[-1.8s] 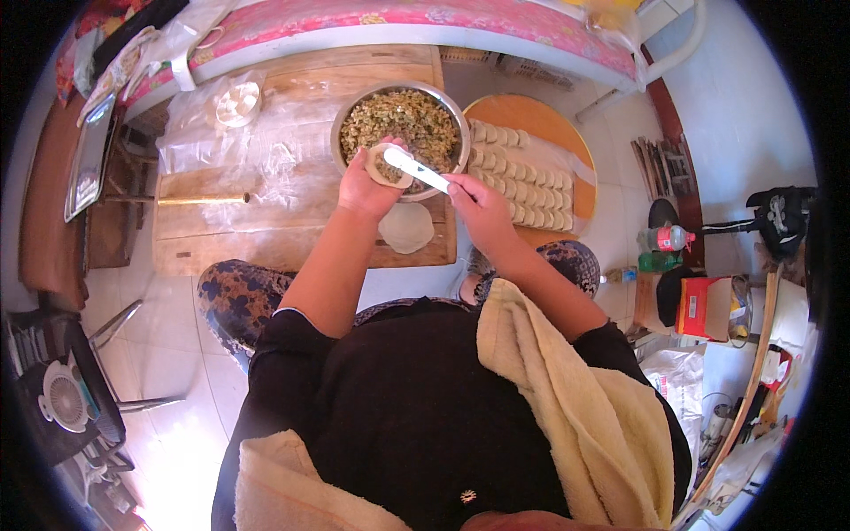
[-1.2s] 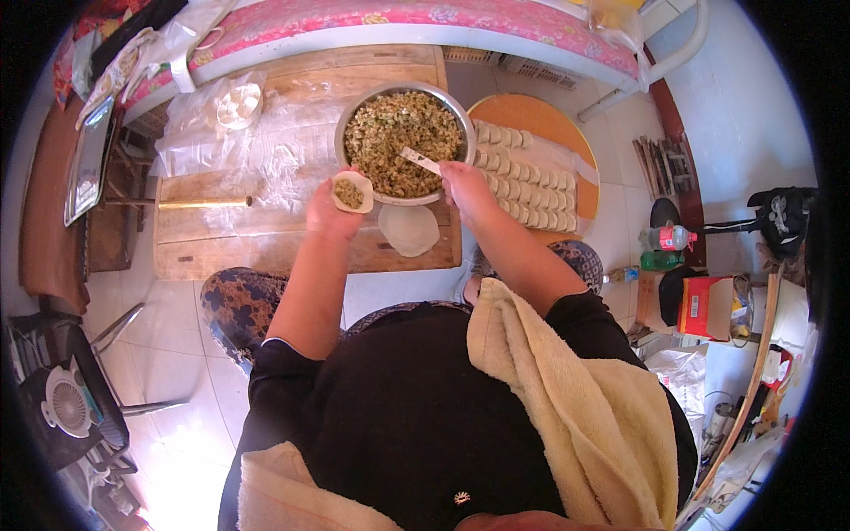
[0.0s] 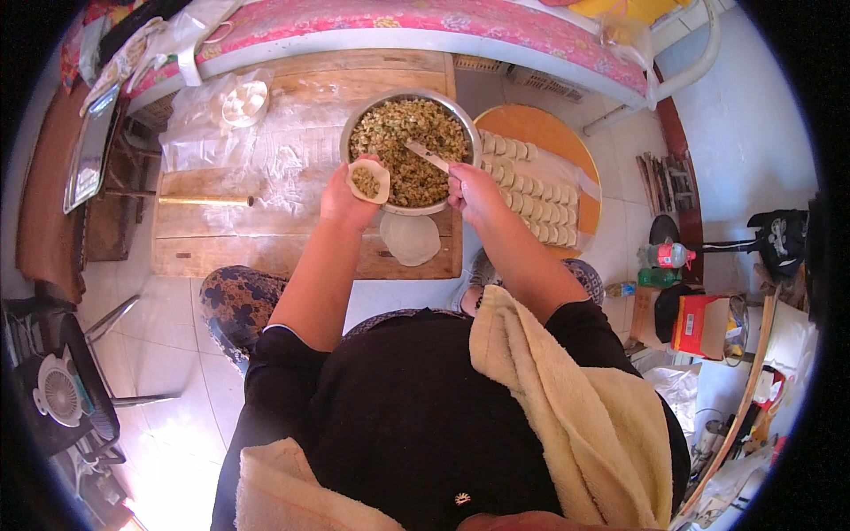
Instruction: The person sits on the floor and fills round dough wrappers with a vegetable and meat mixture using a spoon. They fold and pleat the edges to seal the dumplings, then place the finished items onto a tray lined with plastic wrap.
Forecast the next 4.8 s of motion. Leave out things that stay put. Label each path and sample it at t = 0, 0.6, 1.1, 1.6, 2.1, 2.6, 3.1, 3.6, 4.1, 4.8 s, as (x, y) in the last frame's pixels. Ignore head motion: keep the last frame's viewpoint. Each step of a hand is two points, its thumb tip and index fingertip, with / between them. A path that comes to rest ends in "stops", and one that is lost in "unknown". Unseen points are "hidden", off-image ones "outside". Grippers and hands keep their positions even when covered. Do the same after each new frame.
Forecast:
flat metal filling spoon: (429, 157) (436, 158) (422, 186) (426, 200) (445, 199) hidden hidden hidden hidden hidden
dumpling wrapper with filling: (368, 181) (375, 177) (394, 174) (386, 177) (380, 163) (384, 195) (378, 283) (352, 311) (344, 298) (337, 321)
left hand: (344, 167)/(367, 154) (343, 160)/(375, 151) (351, 151)/(396, 144) (350, 154)/(388, 147) (358, 149)/(376, 135) (326, 158)/(388, 156) (392, 301)/(413, 247) (372, 324)/(366, 258) (357, 304)/(365, 278) (350, 315)/(361, 291)
right hand: (453, 163)/(447, 166) (466, 174)/(453, 170) (457, 212)/(447, 193) (467, 229)/(452, 211) (474, 216)/(465, 204) (429, 213)/(434, 187) (398, 267)/(408, 254) (370, 316)/(362, 295) (349, 304)/(344, 292) (324, 322)/(314, 309)

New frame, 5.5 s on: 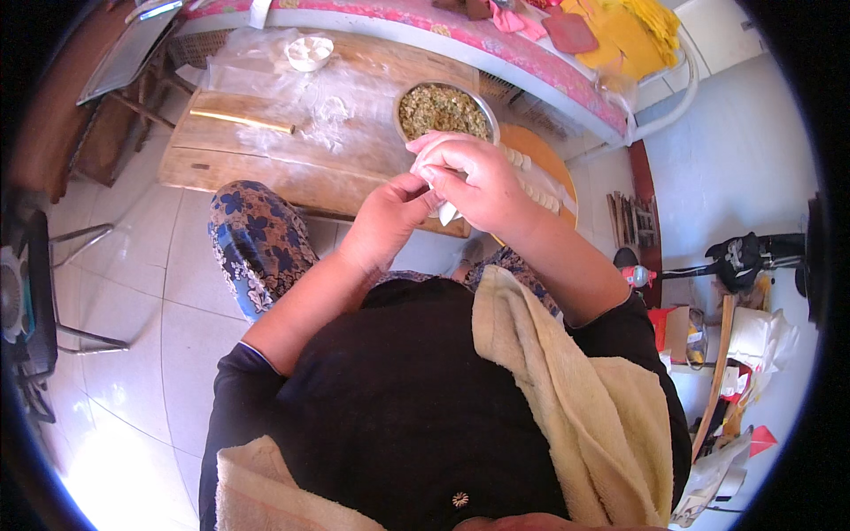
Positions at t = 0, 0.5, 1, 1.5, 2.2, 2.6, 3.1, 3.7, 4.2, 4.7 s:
dumpling wrapper with filling: (437, 186) (423, 162) (434, 172) (434, 188) (439, 184) (440, 186) (444, 194) (451, 197) stops
left hand: (444, 193)/(452, 182) (419, 166)/(421, 147) (428, 182)/(433, 162) (445, 197)/(424, 130) (443, 185)/(454, 160) (446, 191)/(452, 161) (455, 201)/(464, 170) (469, 210)/(478, 174) (463, 218)/(477, 173) (466, 216)/(475, 189)
right hand: (427, 179)/(420, 171) (448, 178)/(429, 163) (437, 184)/(436, 159) (443, 177)/(441, 162) (451, 186)/(448, 159) (469, 189)/(476, 181) (470, 198)/(472, 188) (470, 206)/(474, 195) (462, 206)/(466, 195) (457, 208)/(452, 176)

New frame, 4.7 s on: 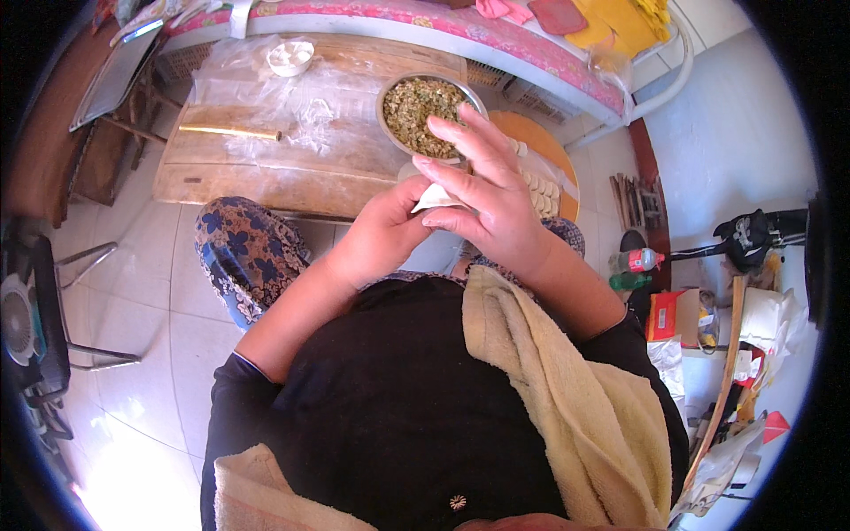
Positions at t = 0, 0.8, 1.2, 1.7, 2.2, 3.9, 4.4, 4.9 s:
flat metal filling spoon: hidden (477, 157) (477, 157) (477, 157) (477, 157) (477, 157) (471, 151) (453, 143)
dumpling wrapper with filling: (437, 199) (548, 206) (528, 167) (519, 156) (517, 147) stops
dumpling wrapper with filling: hidden hidden hidden hidden hidden (356, 141) (319, 117) (368, 160)
left hand: (448, 213)/(457, 184) (339, 164)/(329, 149) (346, 179)/(341, 159) (346, 180)/(340, 159) (343, 182)/(340, 161) (360, 138)/(351, 138) (301, 104)/(314, 98) (353, 145)/(367, 137)
right hand: (435, 207)/(425, 174) (561, 182)/(550, 181) (532, 170)/(530, 164) (517, 170)/(516, 164) (529, 165)/(529, 163) (498, 165)/(496, 167) (480, 161)/(477, 160) (457, 150)/(453, 145)

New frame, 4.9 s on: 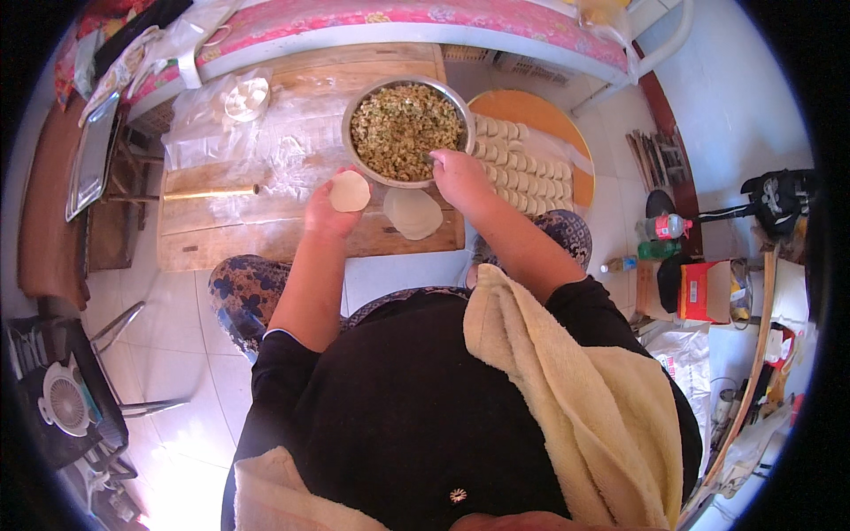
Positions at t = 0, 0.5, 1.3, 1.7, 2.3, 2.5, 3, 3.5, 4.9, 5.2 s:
flat metal filling spoon: (432, 159) (421, 145) (419, 142) (420, 149) (449, 164) hidden hidden hidden hidden hidden
dumpling wrapper with filling: (349, 191) (361, 186) (390, 148) (396, 150) (377, 164) (383, 177) (406, 210) (403, 228) (413, 230) (425, 238)
left hand: (330, 181)/(343, 167) (341, 171)/(359, 160) (371, 136)/(391, 123) (373, 138)/(394, 125) (341, 143)/(379, 135) (333, 144)/(386, 142) (384, 185)/(428, 177) (427, 237)/(402, 168) (421, 227)/(429, 209) (424, 229)/(433, 212)
right hand: (439, 163)/(435, 157) (433, 149)/(424, 145) (453, 175)/(439, 156) (454, 177)/(437, 158) (460, 169)/(452, 159) (436, 173)/(433, 158) (424, 221)/(426, 212) (421, 221)/(412, 205) (414, 221)/(401, 216) (403, 221)/(391, 215)

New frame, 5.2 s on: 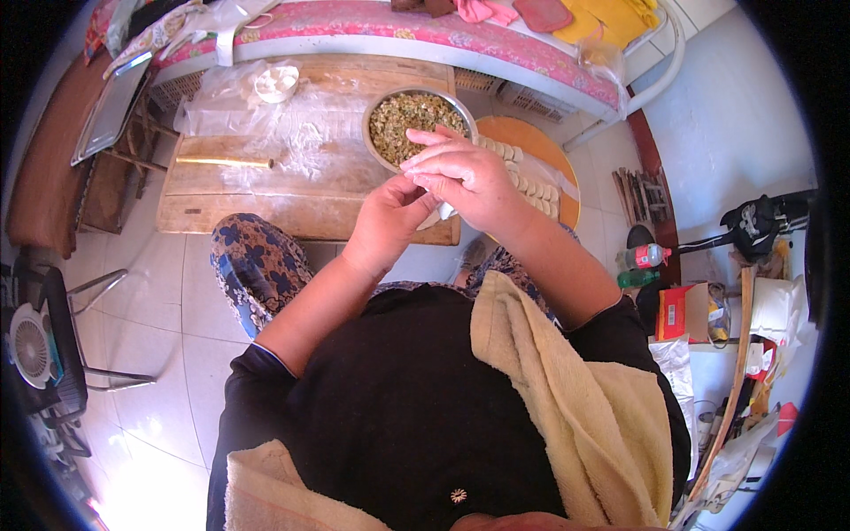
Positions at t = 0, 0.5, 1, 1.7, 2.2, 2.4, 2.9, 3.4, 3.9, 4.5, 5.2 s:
dumpling wrapper with filling: (440, 199) (416, 161) (420, 159) (426, 184) (442, 191) (443, 193) (456, 189) (458, 196) (453, 205) (443, 216) (507, 207)
left hand: (439, 193)/(447, 182) (412, 171)/(411, 156) (410, 173)/(414, 158) (428, 201)/(410, 145) (439, 204)/(443, 175) (438, 203)/(442, 177) (445, 199)/(447, 171) (450, 205)/(457, 176) (461, 213)/(467, 174) (460, 225)/(466, 170) (458, 221)/(462, 197)
right hand: (425, 179)/(415, 173) (457, 169)/(437, 161) (420, 185)/(417, 156) (433, 185)/(431, 167) (441, 182)/(427, 164) (446, 191)/(429, 167) (466, 191)/(473, 182) (462, 196)/(464, 184) (458, 211)/(455, 196) (456, 217)/(452, 205) (463, 210)/(450, 189)

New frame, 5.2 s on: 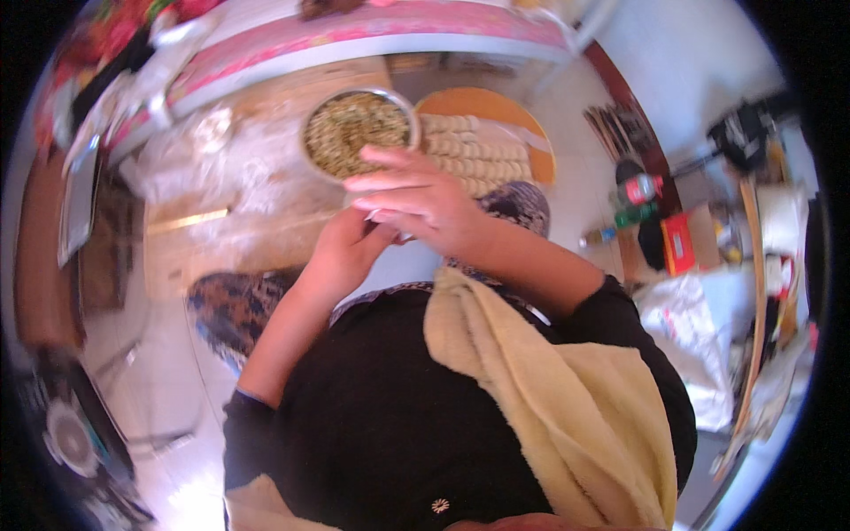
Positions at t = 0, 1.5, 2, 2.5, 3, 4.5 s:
dumpling wrapper with filling: (381, 220) (482, 118) (482, 121) (482, 121) (482, 124) (479, 134)
left hand: (392, 223)/(394, 196) (310, 223)/(291, 211) (311, 224)/(296, 206) (310, 210)/(303, 208) (313, 221)/(307, 212) (313, 228)/(299, 220)
right hand: (385, 215)/(365, 199) (482, 134)/(483, 132) (487, 131)/(492, 131) (513, 87)/(510, 92) (481, 121)/(482, 122) (480, 134)/(483, 133)

